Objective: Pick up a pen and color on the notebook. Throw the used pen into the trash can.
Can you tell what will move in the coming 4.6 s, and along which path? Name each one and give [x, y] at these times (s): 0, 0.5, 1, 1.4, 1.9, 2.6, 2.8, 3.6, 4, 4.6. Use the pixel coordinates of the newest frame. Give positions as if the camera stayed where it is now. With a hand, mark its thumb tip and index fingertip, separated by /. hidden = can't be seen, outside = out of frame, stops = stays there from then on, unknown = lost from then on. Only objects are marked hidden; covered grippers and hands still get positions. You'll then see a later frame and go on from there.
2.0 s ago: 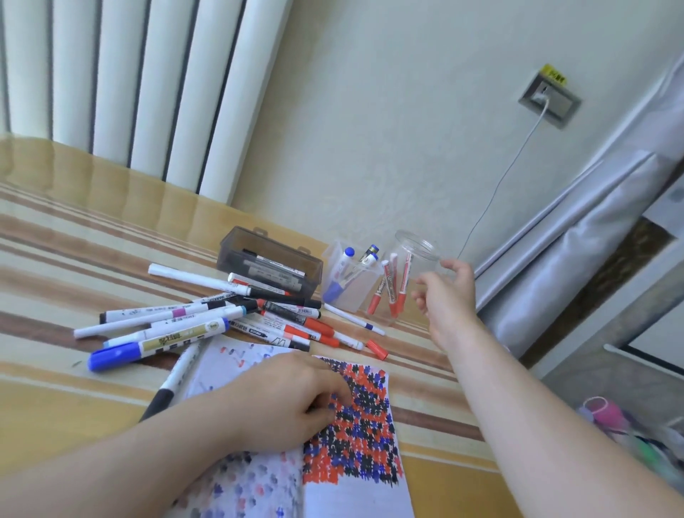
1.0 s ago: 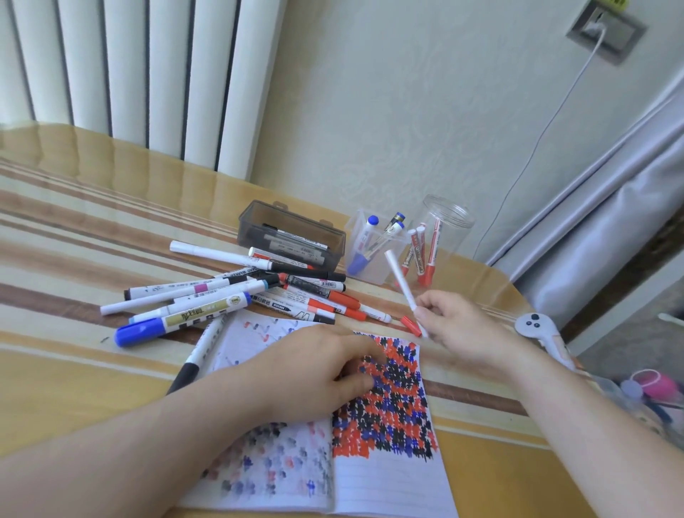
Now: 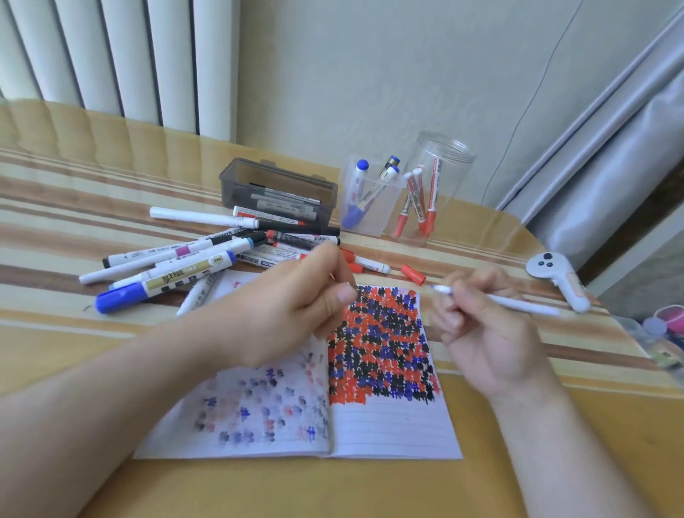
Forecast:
thin white pen with blue band: [497, 301] [452, 387] [430, 393] [428, 395] [432, 398] [444, 366] [440, 361] [434, 369] outside outside
left hand: [356, 290]/[343, 298] [348, 348]/[376, 366] [361, 380]/[376, 369] [362, 380]/[375, 367] [361, 379]/[372, 367] [359, 330]/[356, 329] [361, 344]/[358, 334] [377, 345]/[361, 359] outside outside
right hand: [449, 292]/[465, 298] [399, 399]/[412, 395] [377, 397]/[397, 404] [380, 405]/[392, 409] [380, 406]/[395, 409] [416, 366]/[411, 356] [437, 357]/[407, 346] [403, 349]/[392, 349] outside outside

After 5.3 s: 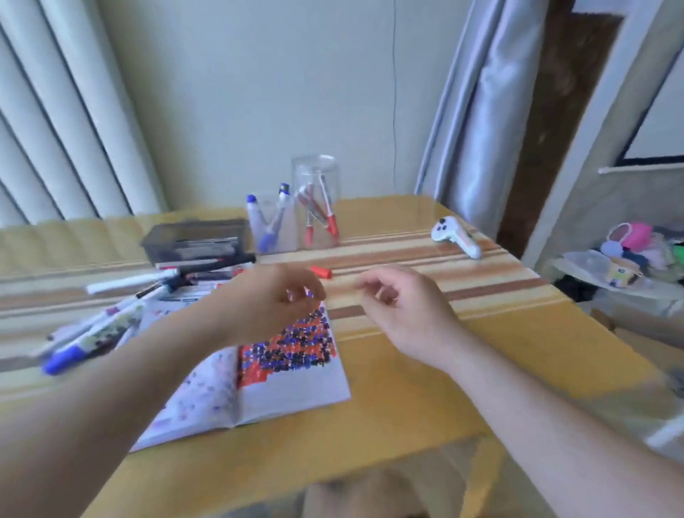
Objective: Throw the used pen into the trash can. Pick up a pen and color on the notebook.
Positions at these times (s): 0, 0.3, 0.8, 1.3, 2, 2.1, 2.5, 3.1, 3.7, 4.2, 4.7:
white retractable marker with red button: [274, 275] [274, 275] [297, 252] [320, 216] [391, 239] [393, 246] [391, 256] [322, 248] [314, 332] [305, 334] [308, 338]
left hand: [317, 300]/[325, 302] [272, 314]/[278, 313] [259, 294]/[259, 298] [264, 291]/[257, 291] [265, 300]/[263, 296] [267, 300]/[265, 296] [268, 306]/[268, 306] [274, 345]/[282, 326] [276, 361]/[285, 330] stops
right hand: [365, 295]/[354, 290] [305, 259]/[311, 255] [310, 242]/[309, 238] [312, 243]/[327, 242] [420, 201]/[402, 239] [413, 215]/[408, 242] [404, 232]/[405, 236] [329, 212]/[306, 247] [268, 348]/[291, 349] [268, 358]/[287, 353] [274, 358]/[292, 357]

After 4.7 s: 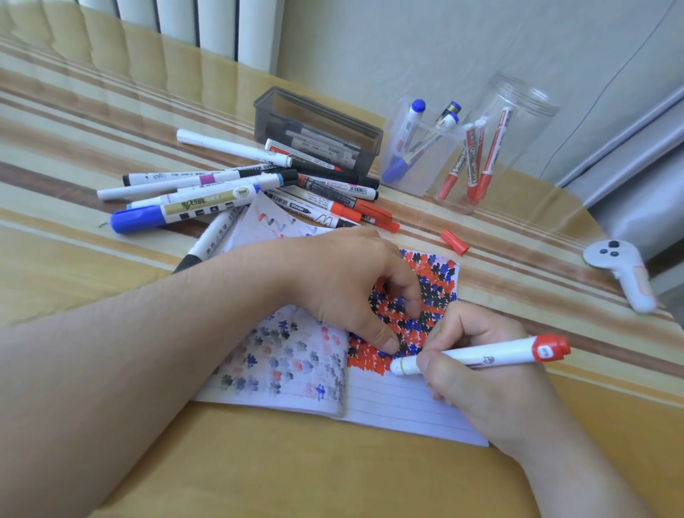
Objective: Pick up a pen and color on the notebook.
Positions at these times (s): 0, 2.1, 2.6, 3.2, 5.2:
white retractable marker with red button: [481, 356] [580, 323] [583, 232] [498, 147] [498, 147]
black marker with red end: [340, 198] [340, 198] [340, 198] [340, 198] [513, 374]
red cap of black marker: [374, 211] [374, 211] [374, 211] [374, 211] [387, 284]
left hand: [402, 351]/[420, 311] [402, 351]/[425, 310] [405, 348]/[427, 309] [408, 346]/[431, 301] [407, 345]/[421, 304]
right hand: [424, 361]/[439, 364] [681, 290]/[607, 304] [601, 221]/[590, 215] [499, 193]/[515, 160] [442, 376]/[459, 374]

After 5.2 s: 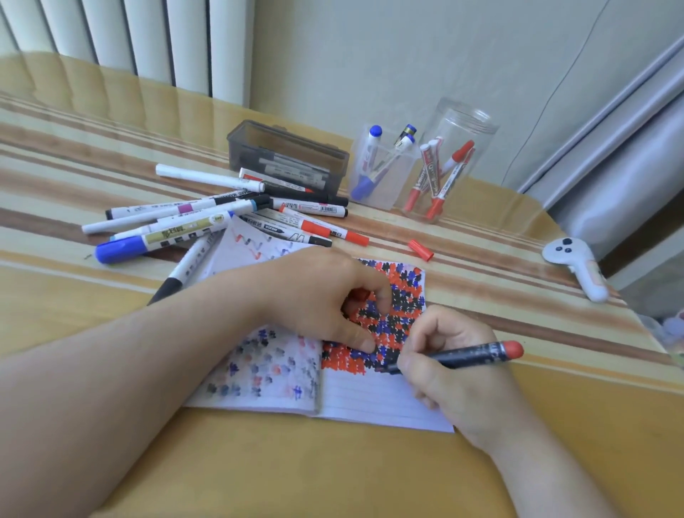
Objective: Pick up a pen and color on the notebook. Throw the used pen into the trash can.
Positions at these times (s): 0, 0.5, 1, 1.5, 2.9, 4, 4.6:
black marker with red end: [457, 359] [450, 360] [444, 361] [443, 361] [421, 332] outside hidden
red cap of black marker: [360, 294] [360, 293] [361, 292] [361, 292] [385, 303] outside hidden
left hand: [375, 346]/[387, 308] [376, 346]/[388, 307] [376, 345]/[390, 305] [376, 346]/[388, 305] [408, 317]/[395, 300] outside outside

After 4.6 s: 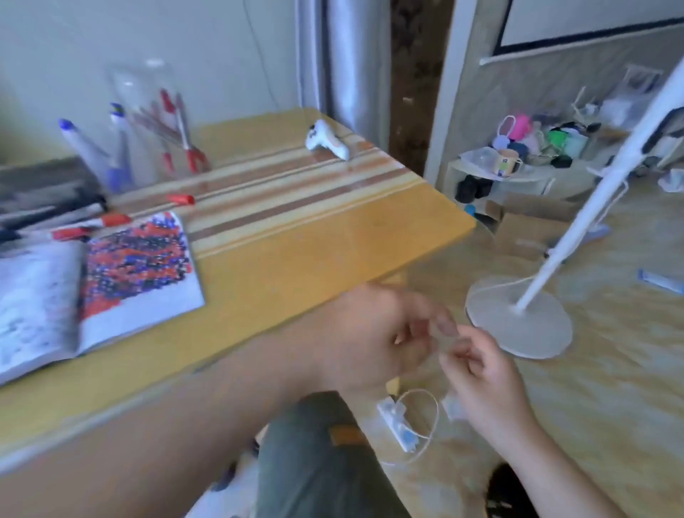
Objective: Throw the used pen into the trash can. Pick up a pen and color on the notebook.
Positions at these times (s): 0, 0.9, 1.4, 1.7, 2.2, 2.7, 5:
slim white marker with red end: hidden [66, 221] [69, 194] [98, 197] [83, 200] [48, 182] [108, 249]
left hand: [430, 342]/[452, 333] [108, 252]/[120, 249] [89, 221]/[93, 195] [86, 220]/[95, 224] [98, 224]/[98, 218] [82, 220]/[81, 200] [92, 254]/[110, 226]
right hand: [441, 361]/[439, 337] [105, 219]/[115, 216] [72, 219]/[81, 218] [92, 214]/[105, 212] [96, 221]/[111, 217] [73, 196]/[89, 190] [126, 280]/[136, 272]

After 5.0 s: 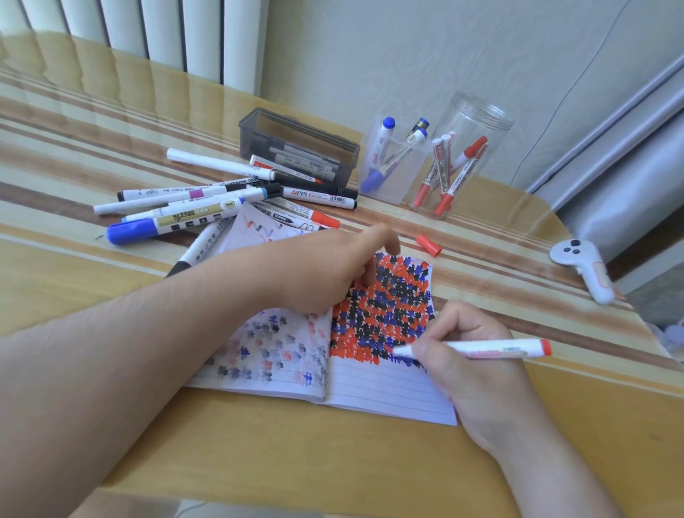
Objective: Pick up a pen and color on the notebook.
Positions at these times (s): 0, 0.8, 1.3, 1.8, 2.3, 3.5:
slim white marker with red end: [470, 349] [428, 306] [431, 324] [463, 284] [529, 91] hidden
red cap of slim white marker: hidden [380, 286] [395, 292] [445, 248] [560, 81] hidden
white labeled marker with red cap: [305, 213] [305, 213] [305, 213] [305, 213] [305, 213] [342, 216]
left hand: [354, 270]/[390, 257] [382, 298]/[389, 285] [422, 334]/[405, 294] [394, 266]/[392, 228] [377, 284]/[378, 278] [379, 287]/[379, 283]
right hand: [410, 352]/[434, 358] [460, 312]/[418, 294] [421, 324]/[438, 330] [460, 306]/[463, 296] [516, 101]/[548, 74] [362, 225]/[370, 231]

